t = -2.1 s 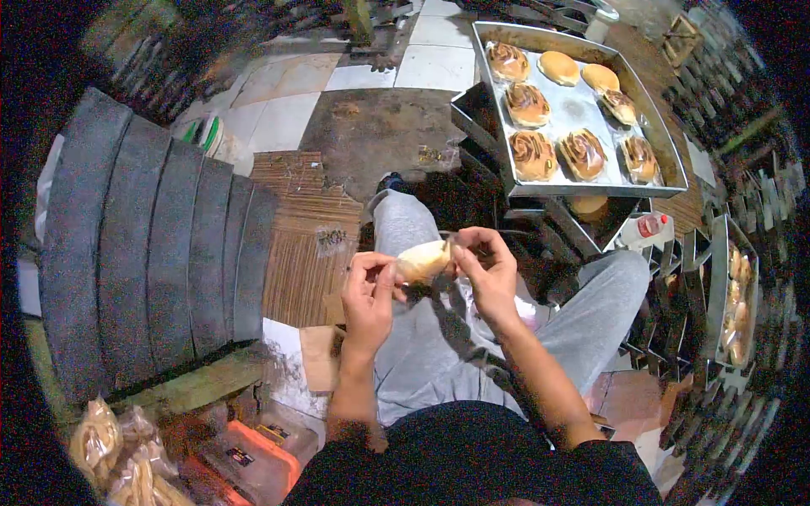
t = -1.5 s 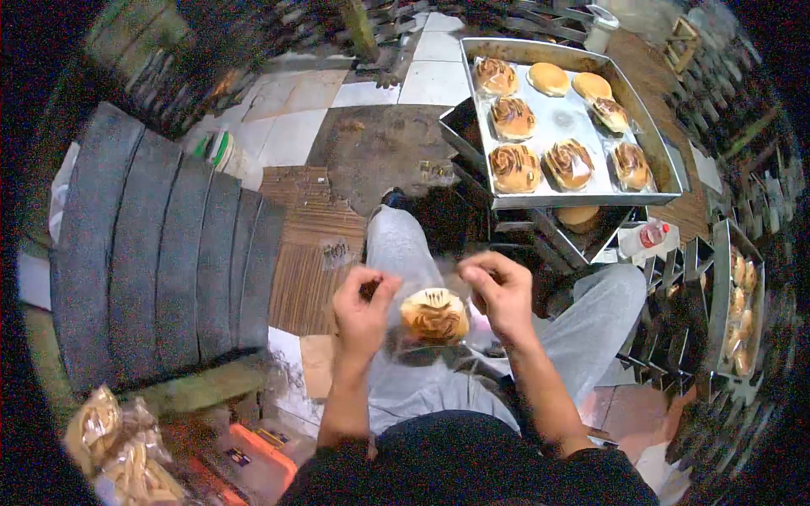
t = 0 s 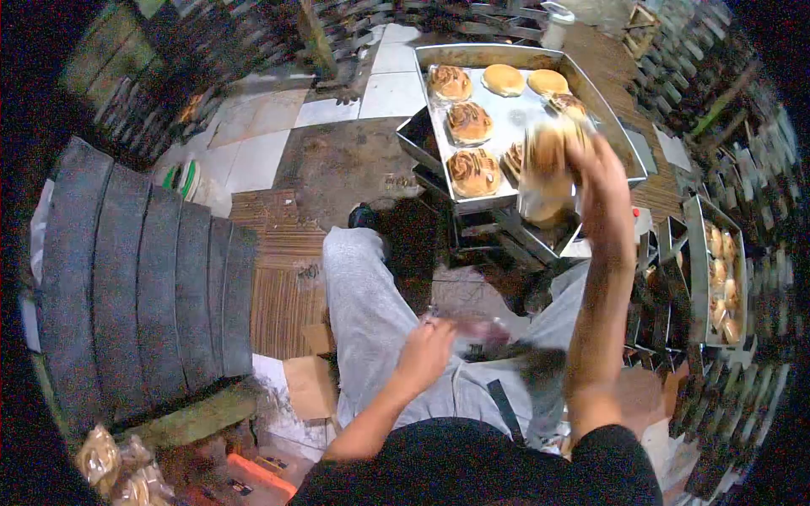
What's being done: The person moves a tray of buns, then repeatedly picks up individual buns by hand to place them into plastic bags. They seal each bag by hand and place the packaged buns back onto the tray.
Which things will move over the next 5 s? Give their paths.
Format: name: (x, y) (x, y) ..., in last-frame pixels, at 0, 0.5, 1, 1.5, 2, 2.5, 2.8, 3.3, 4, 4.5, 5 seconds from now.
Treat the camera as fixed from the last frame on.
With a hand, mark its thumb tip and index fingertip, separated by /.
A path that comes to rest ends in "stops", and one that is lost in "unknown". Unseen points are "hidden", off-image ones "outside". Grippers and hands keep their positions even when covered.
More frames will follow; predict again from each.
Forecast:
swirl-topped bun in clear wrapper: (552, 149) (528, 112) stops
round golden bun: (504, 80) (504, 80) (504, 80) (504, 80) (504, 80) (504, 80) (504, 80) (504, 80) (504, 80) (512, 76) (438, 294)
clear printed plastic bag: hidden (450, 323) (461, 322) (447, 317) (431, 332) (460, 319) (465, 318) (462, 261) (359, 220) (373, 200) (362, 235)
clear printed plastic bag: hidden hidden (466, 324) (546, 249) (548, 139) stops
left hand: (453, 338)/(451, 323) (454, 358)/(452, 346) (455, 296)/(443, 287) (424, 305)/(419, 300) (419, 322)/(413, 287) (444, 304)/(429, 300) (457, 309)/(472, 285) (453, 308)/(474, 283) (340, 204)/(352, 195) (350, 187)/(362, 174) (340, 229)/(356, 214)
right hand: (573, 146)/(568, 124) (465, 355)/(468, 341) (524, 315)/(513, 293) (605, 222)/(600, 211) (507, 219)/(512, 193) (500, 301)/(502, 291) (484, 360)/(479, 309) (445, 345)/(461, 284) (473, 151)/(460, 140) (506, 61)/(515, 67) (437, 328)/(430, 271)

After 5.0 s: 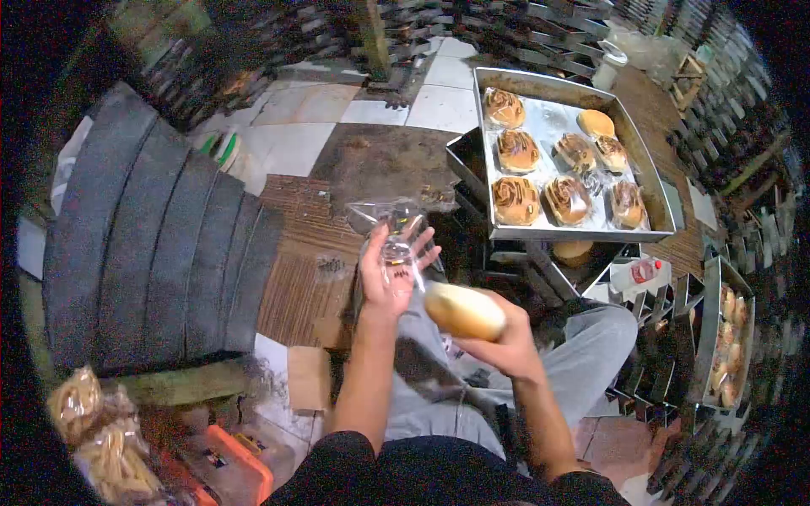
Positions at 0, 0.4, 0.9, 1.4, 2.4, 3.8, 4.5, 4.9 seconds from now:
round golden bun: (463, 311) (434, 262) (427, 258) (401, 310) (413, 319) (549, 109) stops
clear printed plastic bag: (395, 240) (425, 246) (423, 251) (401, 309) (417, 325) (549, 109) stops
clear printed plastic bag: (594, 183) (594, 183) (594, 183) (594, 183) (594, 183) (600, 188) (491, 316) (500, 346)
left hand: (378, 230)/(396, 219) (399, 261)/(435, 245) (393, 253)/(428, 242) (381, 319)/(382, 314) (379, 296)/(365, 298) (474, 316)/(469, 312) (503, 336)/(501, 266) (505, 320)/(512, 310)
right hand: (458, 343)/(460, 288) (432, 319)/(428, 280) (432, 346)/(433, 339) (430, 300)/(427, 296) (453, 306)/(454, 301) (626, 181)/(644, 198) (540, 348)/(532, 316) (529, 388)/(540, 343)

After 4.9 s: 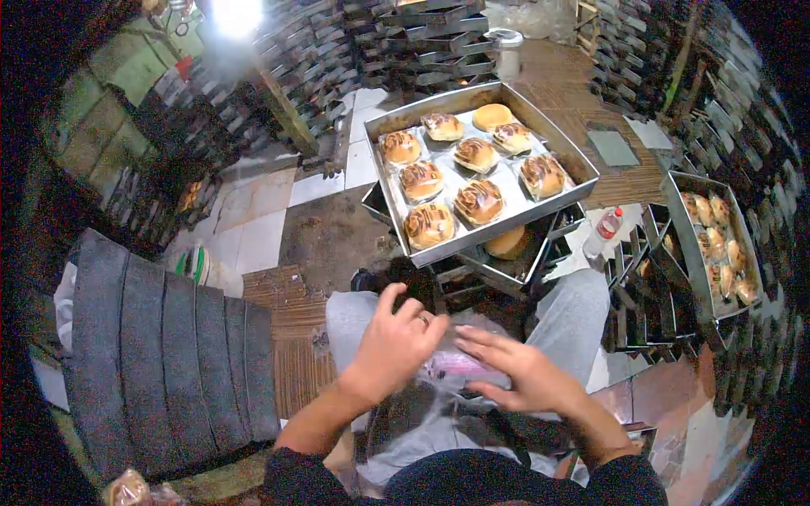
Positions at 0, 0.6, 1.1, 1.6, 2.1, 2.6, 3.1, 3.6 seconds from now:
round golden bun: (492, 118) (492, 118) (483, 121) (548, 107) (368, 343) (371, 309) (336, 303) (362, 337)
clear printed plastic bag: (452, 357) (418, 308) (350, 279) (349, 280) (341, 298) (353, 298) (338, 302) (363, 336)
left hand: (433, 334)/(436, 323) (402, 305)/(397, 274) (321, 271)/(342, 258) (318, 274)/(339, 261) (301, 300)/(334, 285) (343, 315)/(364, 292) (303, 317)/(328, 288) (317, 345)/(354, 321)
right hand: (476, 386)/(463, 343) (404, 382)/(386, 318) (467, 115)/(473, 110) (548, 90)/(544, 88) (396, 377)/(363, 350) (378, 343)/(363, 311) (367, 369)/(365, 364) (384, 358)/(375, 351)

